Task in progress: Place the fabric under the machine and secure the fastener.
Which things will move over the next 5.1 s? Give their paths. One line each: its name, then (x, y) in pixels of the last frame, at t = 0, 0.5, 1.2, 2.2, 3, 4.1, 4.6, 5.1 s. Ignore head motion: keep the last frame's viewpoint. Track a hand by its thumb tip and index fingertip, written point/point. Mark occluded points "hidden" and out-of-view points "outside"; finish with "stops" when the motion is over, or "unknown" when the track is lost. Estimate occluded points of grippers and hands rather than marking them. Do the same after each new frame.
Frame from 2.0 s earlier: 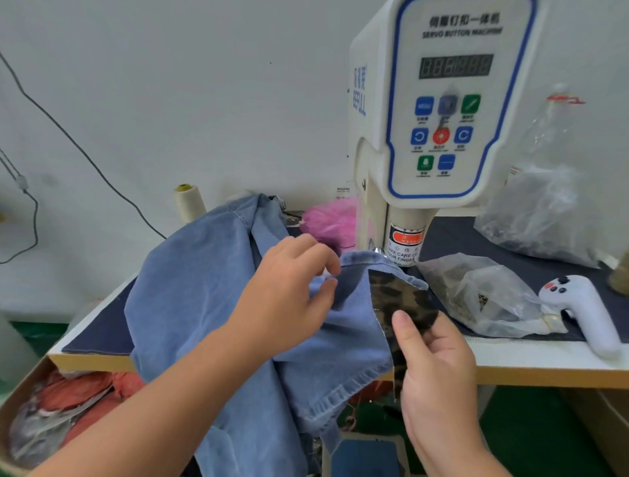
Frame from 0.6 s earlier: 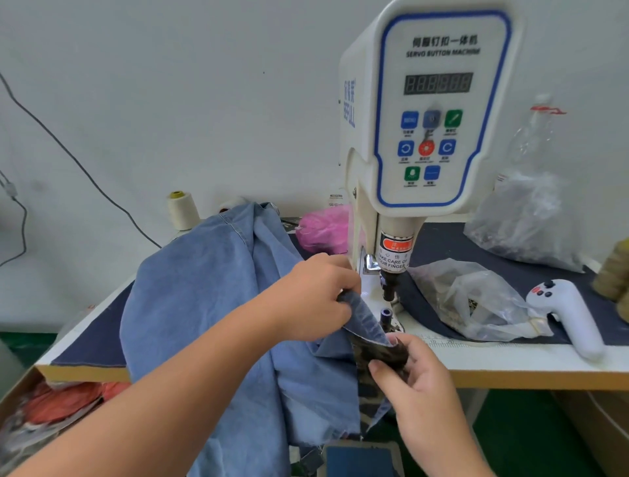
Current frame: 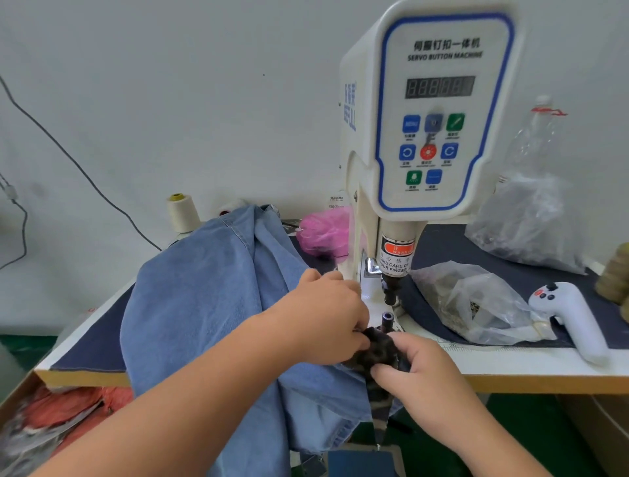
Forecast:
blue denim jeans: (236, 310) (235, 307) (235, 309) (239, 316) (245, 309) stops
leopard-print fabric patch: (376, 354) (369, 347) (375, 335) (395, 330) (368, 358) (389, 322) (387, 345) (395, 336)
left hand: (370, 330)/(351, 334) (358, 326)/(347, 324) (376, 334)/(345, 327) (378, 314)/(361, 319) (367, 333)/(350, 334) (372, 312)/(358, 316) (368, 332)/(368, 327) (382, 311)/(373, 323)
right hand: (372, 369)/(370, 371) (381, 366)/(377, 366) (394, 356)/(382, 348) (425, 339)/(415, 341) (392, 364)/(383, 370) (411, 321)/(415, 330) (400, 353)/(399, 346) (420, 332)/(409, 335)

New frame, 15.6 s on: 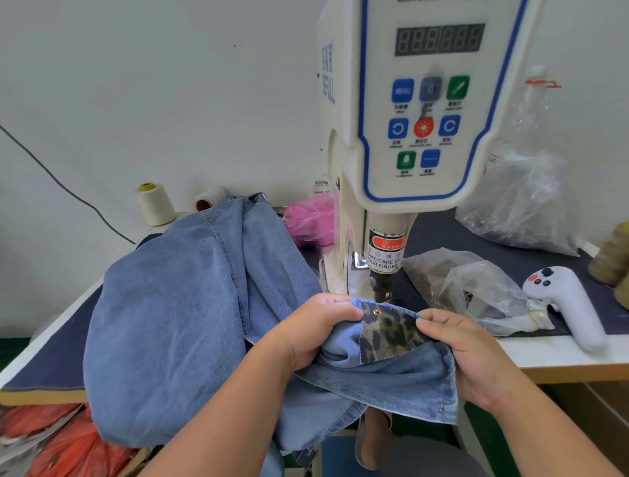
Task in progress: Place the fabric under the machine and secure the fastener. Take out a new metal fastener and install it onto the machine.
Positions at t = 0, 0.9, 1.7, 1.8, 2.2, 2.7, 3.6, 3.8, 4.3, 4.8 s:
blue denim jeans: (225, 323) (164, 395) (182, 370) (174, 369) (202, 322) (197, 304) (207, 319) stops
leopard-print fabric patch: (388, 333) (358, 349) (340, 433) (350, 433) hidden hidden hidden hidden hidden hidden
left hand: (364, 318)/(372, 325) (344, 320)/(340, 323) (343, 416)/(325, 399) (368, 396)/(337, 380) (329, 334)/(309, 325) (263, 311)/(268, 311) (273, 300)/(275, 307) (278, 302)/(279, 305) (270, 299)/(280, 303) (270, 301)/(277, 306)
right hand: (414, 327)/(410, 332) (407, 360)/(410, 362) (479, 304)/(459, 311) (480, 300)/(462, 304) (472, 301)/(467, 310) (474, 295)/(465, 306) (476, 300)/(467, 314) (477, 299)/(471, 315) (476, 289)/(474, 306) (477, 292)/(476, 313)

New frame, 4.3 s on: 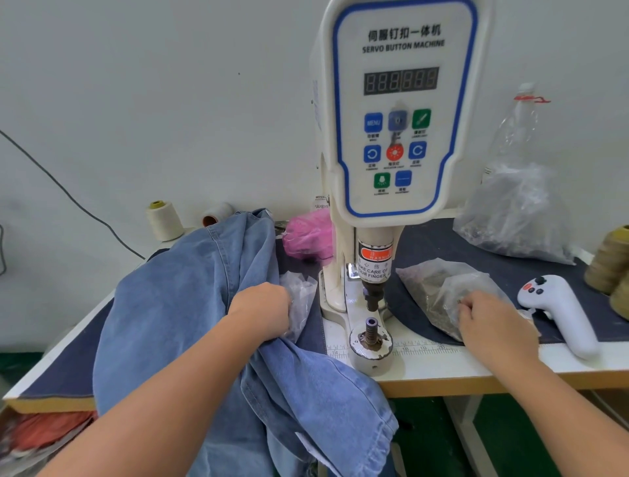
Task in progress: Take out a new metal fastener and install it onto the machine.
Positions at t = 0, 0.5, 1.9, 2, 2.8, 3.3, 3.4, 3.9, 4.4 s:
small metal fastener cap: hidden hidden hidden hidden hidden hidden hidden (435, 336) (377, 309)
left hand: (271, 309)/(281, 313) (271, 311)/(278, 316) (281, 291)/(282, 301) (282, 283)/(284, 293) (352, 310)/(351, 319) (341, 305)/(340, 316) (339, 307)/(332, 316) (334, 315)/(330, 326) (334, 319)/(332, 330)
right hand: (470, 298)/(469, 315) (471, 301)/(470, 322) (471, 302)/(472, 322) (468, 301)/(470, 320) (469, 303)/(470, 322) (467, 303)/(468, 322) (469, 302)/(468, 319) (429, 310)/(429, 317) (378, 312)/(367, 305)

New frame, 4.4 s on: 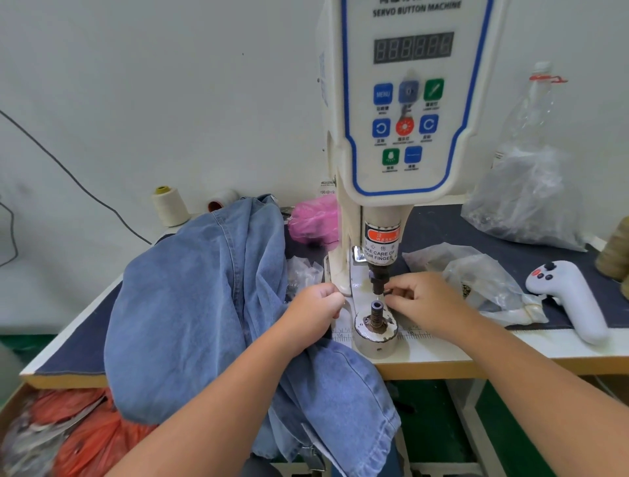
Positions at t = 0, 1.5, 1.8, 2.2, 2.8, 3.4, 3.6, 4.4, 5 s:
small metal fastener ring: hidden hidden hidden (360, 299) (369, 308) (376, 303) (376, 302) (364, 297) (382, 315)
left hand: (339, 302)/(337, 313) (340, 303)/(337, 313) (340, 304)/(337, 313) (357, 299)/(349, 309) (361, 304)/(359, 310) (369, 299)/(362, 312) (372, 300)/(361, 313) (364, 298)/(356, 308) (386, 323)/(384, 324)
right hand: (383, 297)/(373, 289) (406, 309)/(397, 315) (410, 311)/(400, 313) (417, 308)/(408, 310) (419, 304)/(410, 305) (420, 305)/(411, 304) (420, 304)/(410, 304) (419, 294)/(417, 279) (383, 308)/(379, 289)

